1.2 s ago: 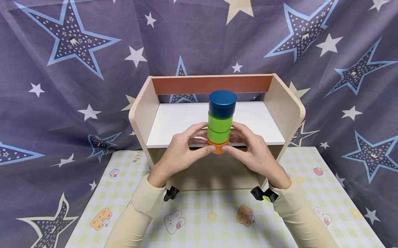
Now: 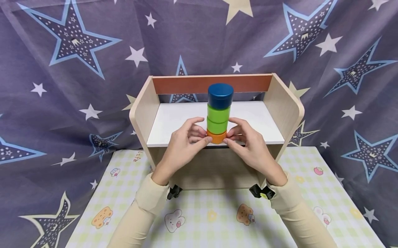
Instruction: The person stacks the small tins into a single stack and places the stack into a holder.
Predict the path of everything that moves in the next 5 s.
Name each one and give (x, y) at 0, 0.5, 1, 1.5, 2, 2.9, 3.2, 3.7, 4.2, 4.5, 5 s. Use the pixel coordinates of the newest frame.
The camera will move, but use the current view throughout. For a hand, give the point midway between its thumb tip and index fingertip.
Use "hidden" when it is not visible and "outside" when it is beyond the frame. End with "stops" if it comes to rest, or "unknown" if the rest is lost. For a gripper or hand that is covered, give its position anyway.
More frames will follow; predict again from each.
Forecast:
stack of blue, green and orange tins: (218, 114) (216, 110) (214, 104) stops
left hand: (203, 129) (201, 127) (201, 126) (202, 127) (202, 128) (194, 158) (192, 168) (185, 178) (183, 185) (182, 190) (182, 194)
right hand: (222, 130) (221, 131) (217, 132) (215, 133) (214, 134) (227, 154) (232, 160) (238, 169) (241, 175) (242, 179) (242, 184)

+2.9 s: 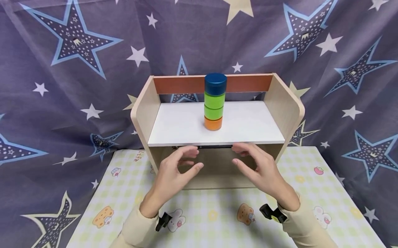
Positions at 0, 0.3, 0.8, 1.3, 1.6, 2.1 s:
left hand: (195, 157) (193, 168) (186, 177) (184, 184) (183, 189) (183, 194)
right hand: (228, 153) (233, 160) (239, 169) (242, 174) (242, 179) (243, 184)

